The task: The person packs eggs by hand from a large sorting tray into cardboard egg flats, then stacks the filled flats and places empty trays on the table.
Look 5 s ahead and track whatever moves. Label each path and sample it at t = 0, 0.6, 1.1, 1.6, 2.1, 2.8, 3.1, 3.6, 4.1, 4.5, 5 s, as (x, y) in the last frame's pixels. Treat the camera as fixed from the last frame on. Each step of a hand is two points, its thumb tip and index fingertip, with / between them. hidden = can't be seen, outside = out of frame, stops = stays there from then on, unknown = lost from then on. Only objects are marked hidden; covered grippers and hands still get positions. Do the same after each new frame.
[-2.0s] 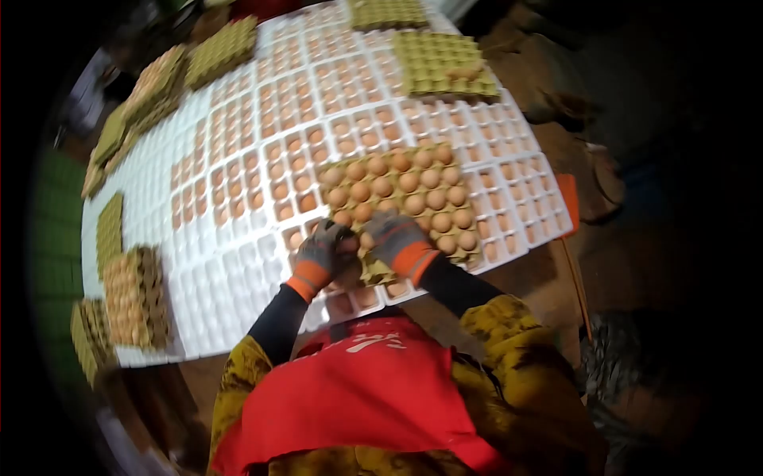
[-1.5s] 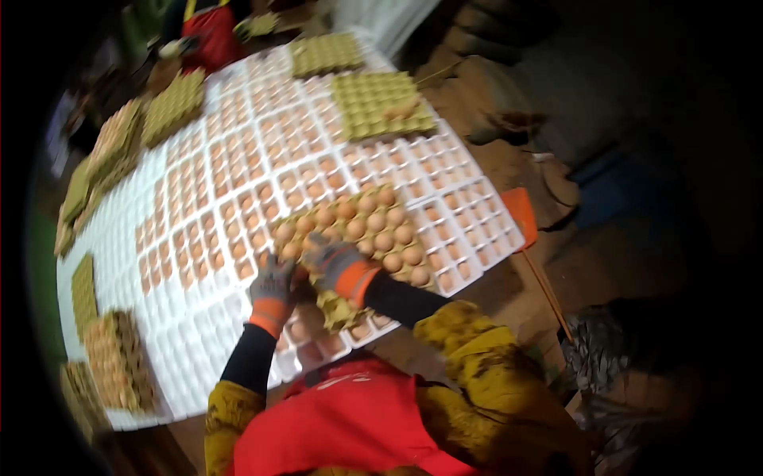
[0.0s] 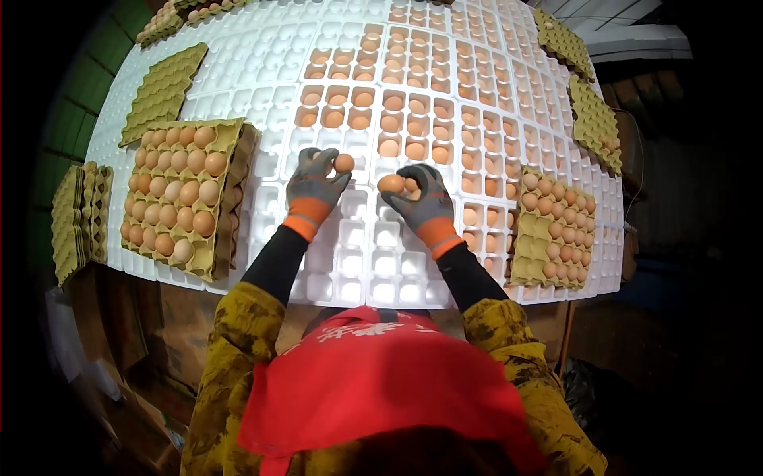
handful of brown eggs: (398, 184) (406, 162) (406, 162) (406, 162) hidden hidden hidden hidden hidden hidden hidden
handful of brown eggs: hidden hidden hidden (556, 258) (558, 216) (566, 199) (567, 209) (300, 150) (274, 174) (271, 191) (324, 199)
handful of brown eggs: hidden hidden (567, 265) (576, 259) (576, 243) (595, 231) (560, 195) (474, 172) (358, 148) (325, 166) (325, 166)
left hand: (346, 177)/(335, 156) (310, 154)/(310, 135) (419, 189)/(424, 168) (557, 288)/(564, 270) (552, 218)/(557, 210) (563, 209)/(564, 202) (566, 219)/(558, 199) (311, 159)/(295, 147) (286, 167)/(281, 149) (281, 194)/(269, 171) (317, 191)/(313, 171)
right hand: (388, 197)/(402, 179) (432, 166)/(432, 146) (565, 265)/(572, 250) (586, 261)/(586, 248) (594, 247)/(585, 239) (610, 224)/(605, 207) (565, 207)/(569, 185) (482, 178)/(488, 156) (350, 131)/(347, 122) (323, 198)/(314, 173) (468, 250)/(468, 227)

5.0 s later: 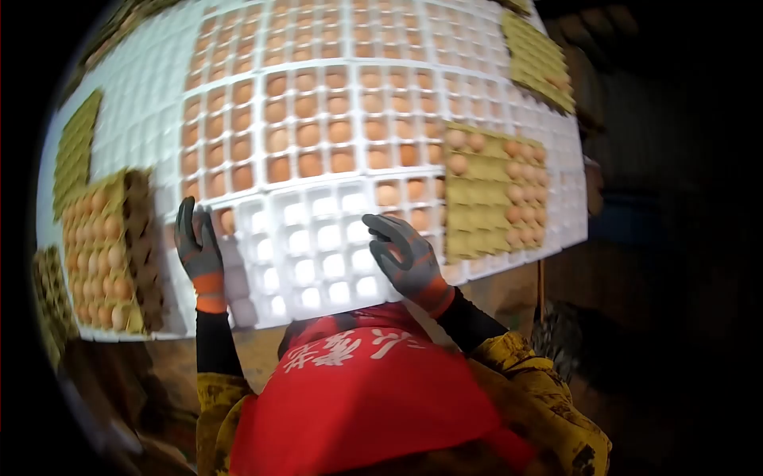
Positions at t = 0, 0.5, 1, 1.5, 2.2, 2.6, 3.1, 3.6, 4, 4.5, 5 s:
handful of brown eggs: hidden (516, 242) (526, 214) (526, 189) (269, 216) (244, 218) (254, 217) hidden hidden hidden hidden
handful of brown eggs: hidden (543, 237) (550, 219) (559, 204) (349, 214) (355, 208) (360, 210) hidden hidden hidden hidden
handful of brown eggs: hidden hidden hidden hidden hidden hidden hidden (531, 232) (539, 220) (536, 193) (546, 218)
left hand: (209, 217)/(199, 199) (517, 261)/(527, 236) (524, 224)/(527, 205) (526, 195)/(525, 185) (278, 226)/(260, 204) (252, 218)/(242, 189) (296, 241)/(300, 217) (511, 207)/(525, 181) (527, 175)/(532, 162) (535, 182)/(542, 171) (534, 177)/(535, 170)
right hand: (378, 248)/(372, 220) (540, 249)/(542, 227) (543, 231)/(547, 210) (549, 212)/(555, 190) (358, 227)/(356, 196) (354, 203)/(352, 181) (381, 239)/(379, 214) (540, 236)/(555, 225) (555, 227)/(562, 208) (553, 211)/(558, 190) (562, 228)/(575, 216)

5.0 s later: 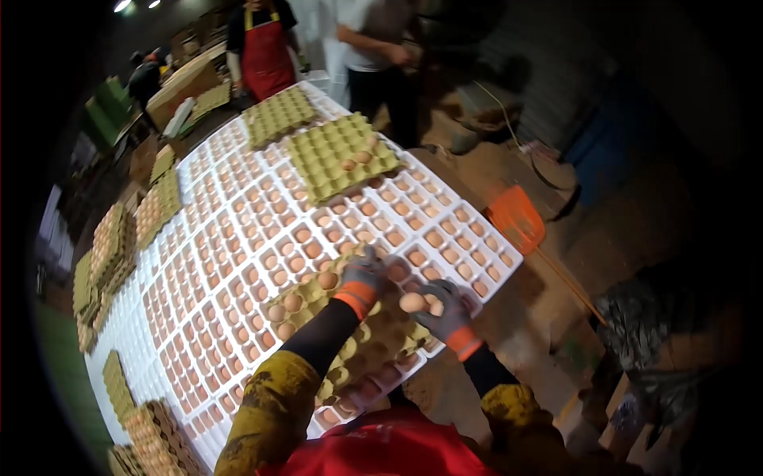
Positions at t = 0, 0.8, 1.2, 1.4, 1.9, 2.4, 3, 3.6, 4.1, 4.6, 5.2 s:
handful of brown eggs: (373, 259) (226, 364) (218, 443) (222, 436) (222, 432) hidden hidden hidden hidden hidden hidden
handful of brown eggs: (420, 303) (335, 349) (259, 410) (271, 413) (268, 414) (268, 414) hidden hidden hidden hidden hidden
handful of brown eggs: hidden hidden hidden hidden hidden (289, 313) (264, 324) (256, 314) (283, 287) (234, 453) (251, 457)
handful of brown eggs: hidden hidden hidden hidden hidden (353, 269) (358, 257) (345, 265) (355, 297) (284, 444) (280, 441)
left hand: (376, 278)/(375, 270) (231, 365)/(229, 352) (219, 443)/(209, 431) (223, 432)/(212, 422) (232, 451)/(225, 440) (236, 428)/(228, 417) (261, 325)/(261, 313) (253, 306)/(257, 291) (289, 300)/(284, 295) (238, 459)/(225, 447) (256, 467)/(247, 455)
right hand: (414, 315)/(422, 291) (310, 371)/(311, 351) (250, 427)/(239, 413) (250, 428)/(239, 416) (262, 432)/(246, 425) (370, 287)/(371, 264) (366, 263)/(350, 245) (354, 272)/(340, 256) (345, 318)/(347, 295) (284, 459)/(270, 443) (275, 454)/(263, 441)

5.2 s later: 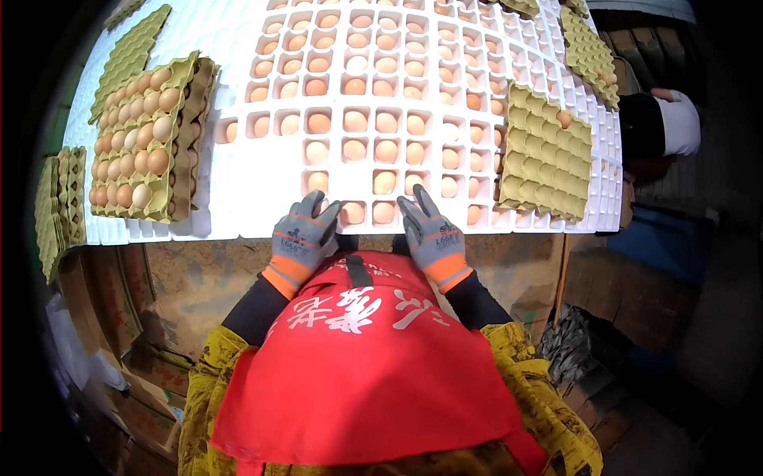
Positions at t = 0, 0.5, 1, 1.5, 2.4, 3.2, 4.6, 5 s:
yellow-green cardboard egg flat: (547, 155) (547, 155) (547, 155) (547, 155) (537, 151) (85, 89) (55, 215) (55, 215)
empty cardboard egg flats: (129, 57) (129, 57) (129, 57) (129, 57) (129, 57) (129, 57) (146, 53) (126, 47)
handful of brown eggs: (334, 209) (368, 204) hidden hidden hidden hidden hidden hidden
single brown egg: (564, 119) (564, 119) (562, 119) (336, 218) (282, 213) hidden hidden hidden
left hand: (333, 227)/(336, 203) (351, 196)/(362, 170) (346, 200)/(336, 174) (273, 244)/(247, 230) (479, 191)/(481, 176) (96, 188)/(98, 174) (105, 261)/(103, 252) (100, 275)/(100, 265)
right hand: (407, 223)/(402, 197) (452, 203)/(450, 175) (568, 125)/(570, 110) (351, 228)/(346, 197) (580, 190)/(585, 184) (96, 169)/(117, 93) (141, 63)/(150, 59) (124, 54)/(123, 48)

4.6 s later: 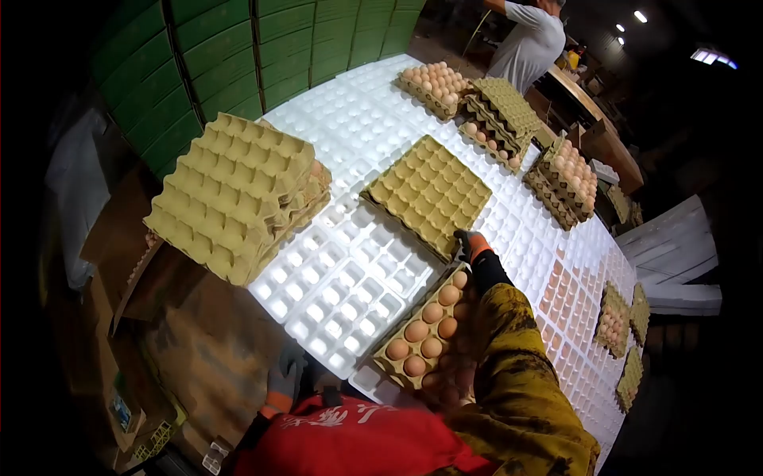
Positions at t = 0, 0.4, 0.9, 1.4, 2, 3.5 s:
empty cardboard egg flats: (429, 194) (433, 169) (425, 160) (250, 158) (252, 169) hidden
left hand: (295, 363)/(292, 346) (229, 323)/(231, 309) (191, 266)/(193, 254) (182, 254)/(195, 243) (184, 240)/(193, 227) (489, 404)/(498, 394)
right hand: (453, 233)/(455, 235) (463, 213)/(464, 202) (452, 182)/(445, 173) (274, 196)/(265, 189) (251, 224)/(271, 216) (514, 404)/(527, 389)

